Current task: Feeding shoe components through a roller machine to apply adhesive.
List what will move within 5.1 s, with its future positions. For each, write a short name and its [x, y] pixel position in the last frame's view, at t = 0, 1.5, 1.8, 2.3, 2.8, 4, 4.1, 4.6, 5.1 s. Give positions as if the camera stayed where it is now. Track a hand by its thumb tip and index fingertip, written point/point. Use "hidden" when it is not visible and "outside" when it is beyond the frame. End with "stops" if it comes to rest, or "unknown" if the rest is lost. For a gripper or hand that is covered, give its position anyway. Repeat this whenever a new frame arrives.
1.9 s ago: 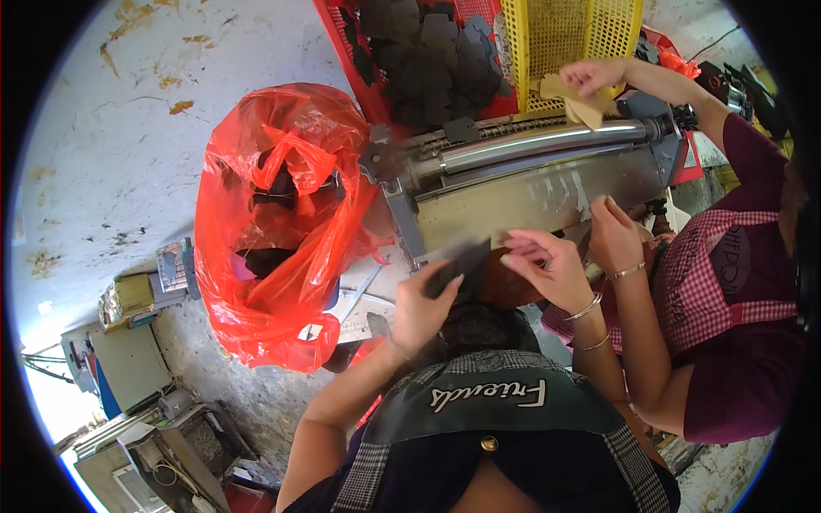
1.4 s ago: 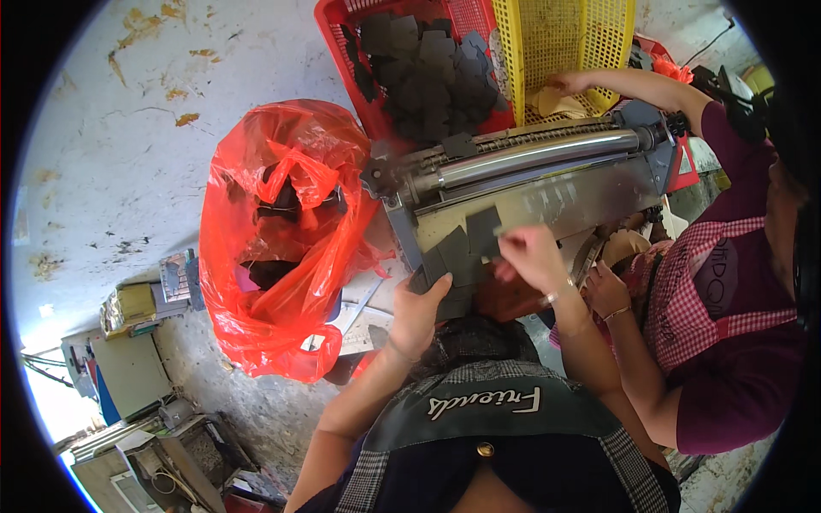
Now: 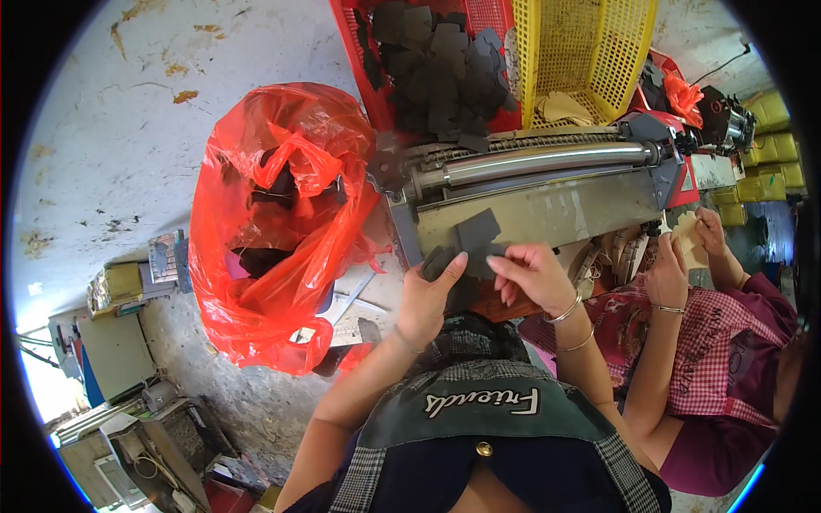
stack of black shoe pieces: [446, 267] [450, 268] [454, 256] [455, 266] [444, 266] [466, 309] [470, 315] [460, 299] [449, 259]
left hand: [462, 261]/[464, 257] [470, 269]/[468, 255] [460, 260]/[458, 248] [465, 256]/[465, 243] [449, 256]/[454, 244] [469, 328]/[462, 304] [477, 335]/[469, 297] [470, 312]/[489, 267] [458, 275]/[450, 251]
right hand: [493, 261]/[502, 280] [505, 235]/[510, 255] [477, 269]/[487, 284] [512, 232]/[518, 253] [508, 213]/[508, 228] [478, 317]/[477, 303] [483, 325]/[482, 300] [478, 307]/[481, 271] [487, 264]/[487, 264]

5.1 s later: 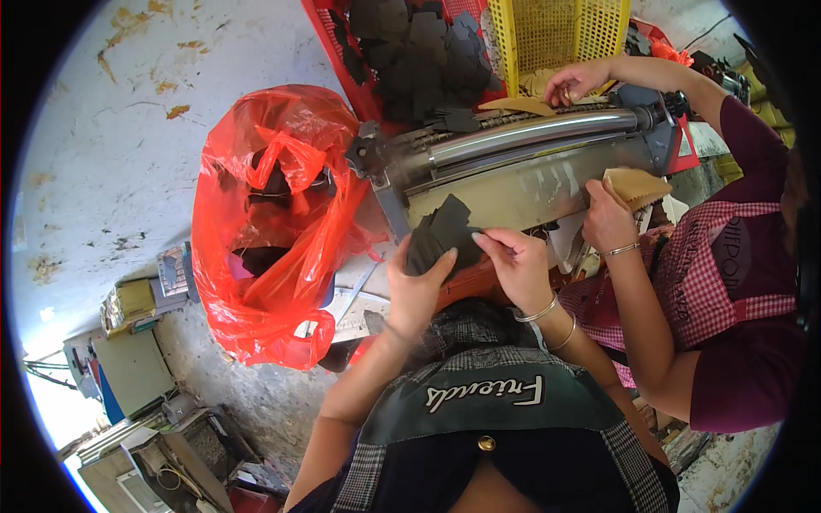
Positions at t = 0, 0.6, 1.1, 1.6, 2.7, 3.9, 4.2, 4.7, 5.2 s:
stack of black shoe pieces: [441, 239] [439, 228] [449, 230] [453, 232] [445, 237] [448, 271] [450, 269] [447, 267] [444, 265]
left hand: [451, 254]/[442, 230] [447, 241]/[442, 219] [455, 239]/[450, 221] [452, 248]/[450, 233] [453, 242]/[447, 223] [470, 284]/[462, 255] [469, 282]/[463, 254] [465, 279]/[461, 251] [462, 276]/[456, 249]
right hand: [480, 240]/[480, 240] [478, 231]/[475, 236] [510, 187]/[510, 196] [499, 198]/[499, 206] [496, 202]/[501, 216] [462, 61]/[440, 46] [466, 86]/[449, 64] [480, 80]/[470, 74] [445, 105]/[482, 110]

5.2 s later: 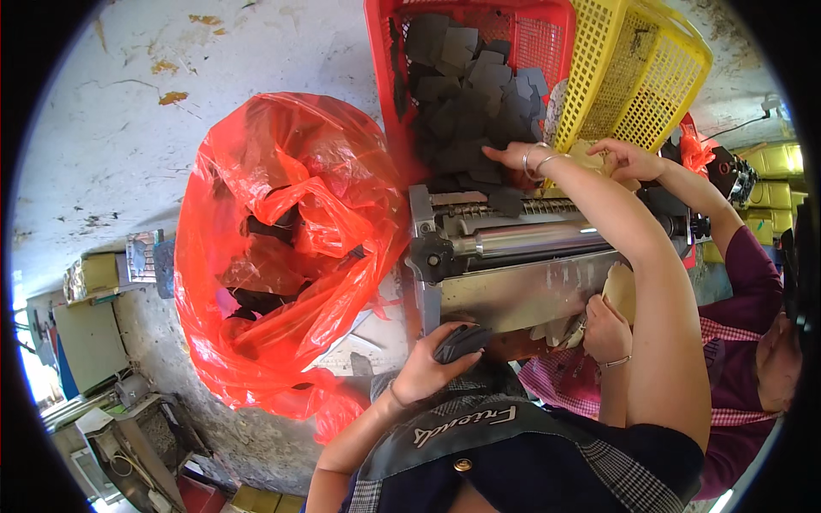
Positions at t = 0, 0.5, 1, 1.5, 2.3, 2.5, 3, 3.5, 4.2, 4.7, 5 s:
stack of black shoe pieces: [462, 342] [460, 345] [440, 351] [397, 353] [392, 341] [387, 338] [367, 351] [371, 351] [352, 365] [353, 367] [369, 389]
left hand: [479, 357]/[475, 327] [478, 361]/[472, 330] [459, 369]/[455, 336] [418, 366]/[413, 345] [399, 338]/[401, 321] [388, 331]/[388, 315] [376, 348]/[369, 340] [383, 350]/[376, 338] [345, 363]/[347, 353] [348, 364]/[350, 356] [388, 391]/[375, 374]
right hand: [480, 156]/[511, 166] [472, 158]/[483, 155] [523, 109]/[527, 68] [554, 102]/[553, 95] [450, 311]/[448, 290] [442, 298]/[444, 276] [451, 264]/[451, 257] [457, 275]/[469, 277] [453, 252]/[452, 252] [446, 262]/[449, 257] [456, 281]/[455, 275]

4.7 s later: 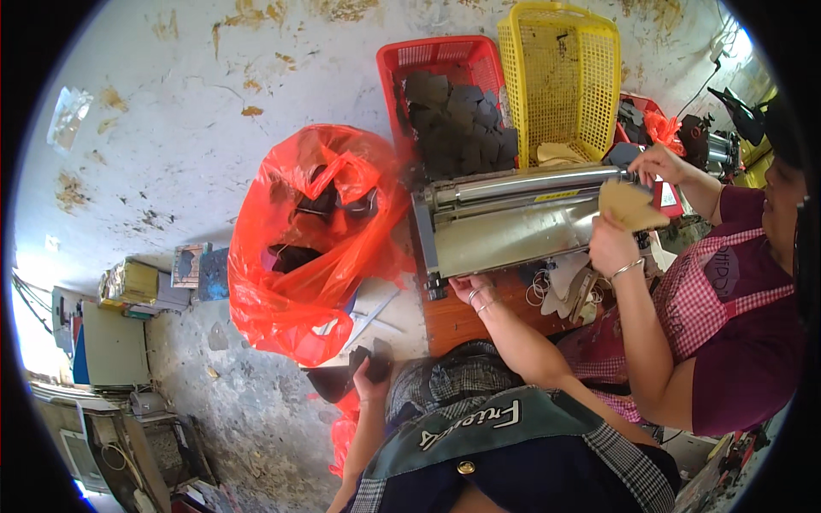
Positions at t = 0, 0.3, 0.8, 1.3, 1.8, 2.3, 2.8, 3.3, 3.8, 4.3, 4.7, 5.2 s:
stack of black shoe pieces: [371, 362] [380, 360] [485, 262] [460, 260] [456, 266] [455, 264] [469, 258] [463, 254] [456, 255] [465, 254] [461, 252] [456, 255]
black shoe piece: hidden hidden hidden [487, 236] [480, 247] [498, 234] [508, 215] hidden hidden hidden hidden hidden
left hand: [366, 358]/[368, 351] [398, 363]/[388, 348] [485, 275]/[485, 257] [474, 260]/[470, 246] [472, 267]/[468, 255] [469, 261]/[463, 252] [483, 257]/[475, 249] [475, 255]/[470, 245] [470, 258]/[467, 248] [476, 253]/[473, 243] [475, 258]/[469, 246] [470, 256]/[464, 250]
right hand: [458, 261]/[460, 258] [467, 276]/[466, 272] [513, 263]/[517, 275] [491, 258]/[495, 271] [506, 255]/[503, 264] [505, 251]/[511, 268] [516, 220]/[510, 239] [512, 214]/[510, 230] [484, 248]/[488, 261] [500, 224]/[501, 237] [492, 257]/[495, 257] [493, 245]/[491, 248]

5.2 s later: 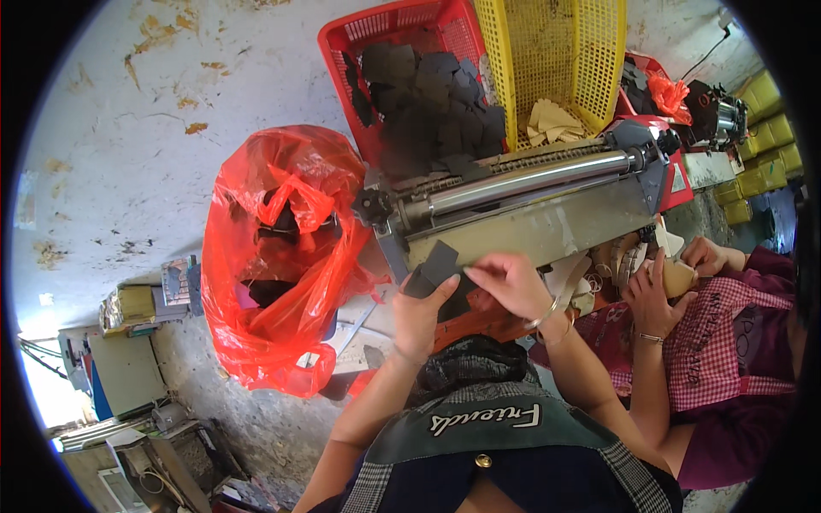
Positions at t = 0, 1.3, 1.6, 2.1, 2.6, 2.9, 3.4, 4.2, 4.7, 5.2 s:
black shoe piece: hidden [464, 261] [493, 217] hidden hidden hidden hidden hidden hidden hidden
right hand: [478, 264]/[477, 264] [487, 269]/[483, 279] [504, 222]/[500, 240] [478, 272]/[487, 286] [478, 275]/[482, 290] [475, 259]/[484, 273] [472, 283]/[477, 297] [468, 283]/[473, 292] [503, 245]/[504, 264] [473, 262]/[477, 270]

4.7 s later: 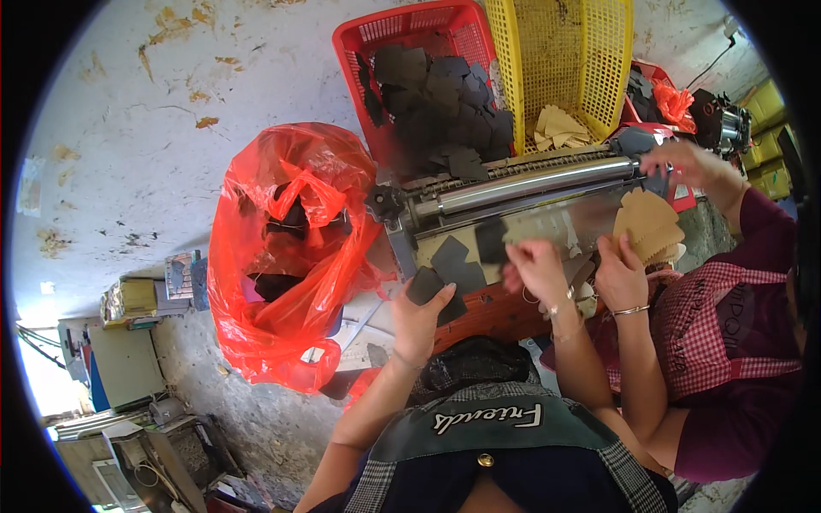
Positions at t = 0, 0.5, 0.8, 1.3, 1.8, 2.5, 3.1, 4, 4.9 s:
left hand: [452, 289]/[443, 277] [450, 285]/[445, 274] [454, 287]/[452, 276] [455, 290]/[444, 276] [447, 282]/[439, 271] [456, 302]/[451, 280] [402, 337]/[402, 325] [381, 340]/[385, 327] [310, 294]/[247, 279]
right hand: [506, 246]/[507, 264] [477, 262]/[481, 270] [500, 237]/[503, 252] [489, 240]/[492, 254] [473, 280]/[480, 294] [491, 211]/[509, 230] [457, 161]/[462, 151] [414, 102]/[412, 96] [342, 282]/[330, 236]

